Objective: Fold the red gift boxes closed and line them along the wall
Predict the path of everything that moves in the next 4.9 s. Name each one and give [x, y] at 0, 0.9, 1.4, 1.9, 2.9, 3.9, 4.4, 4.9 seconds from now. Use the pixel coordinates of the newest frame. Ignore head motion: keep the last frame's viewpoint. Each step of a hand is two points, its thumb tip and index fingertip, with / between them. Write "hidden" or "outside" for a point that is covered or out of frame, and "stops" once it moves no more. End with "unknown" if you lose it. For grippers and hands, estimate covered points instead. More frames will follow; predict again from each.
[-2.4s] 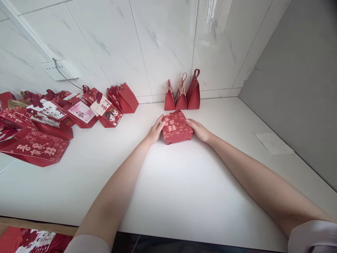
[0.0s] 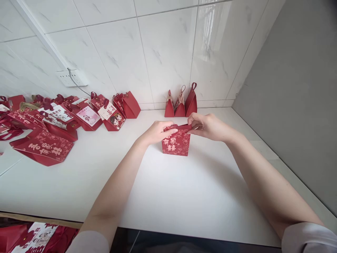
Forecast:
left hand: [178, 130]/[174, 134] [179, 134]/[179, 134] [180, 134]/[179, 133] [180, 134]/[180, 133] [180, 136]/[178, 134] [178, 128]/[177, 133] [177, 127]/[181, 127] [177, 127]/[177, 132]
right hand: [189, 133]/[190, 127] [195, 135]/[197, 134] [194, 130]/[198, 131] [193, 131]/[198, 131] [195, 132]/[195, 133] [193, 127]/[195, 128] stops

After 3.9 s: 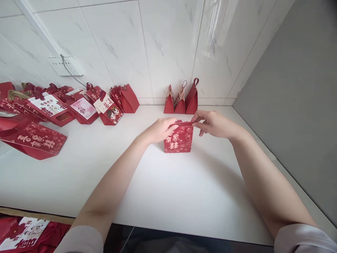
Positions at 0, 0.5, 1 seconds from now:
left hand: [178, 125]/[177, 130] [177, 124]/[181, 124] [177, 123]/[177, 129]

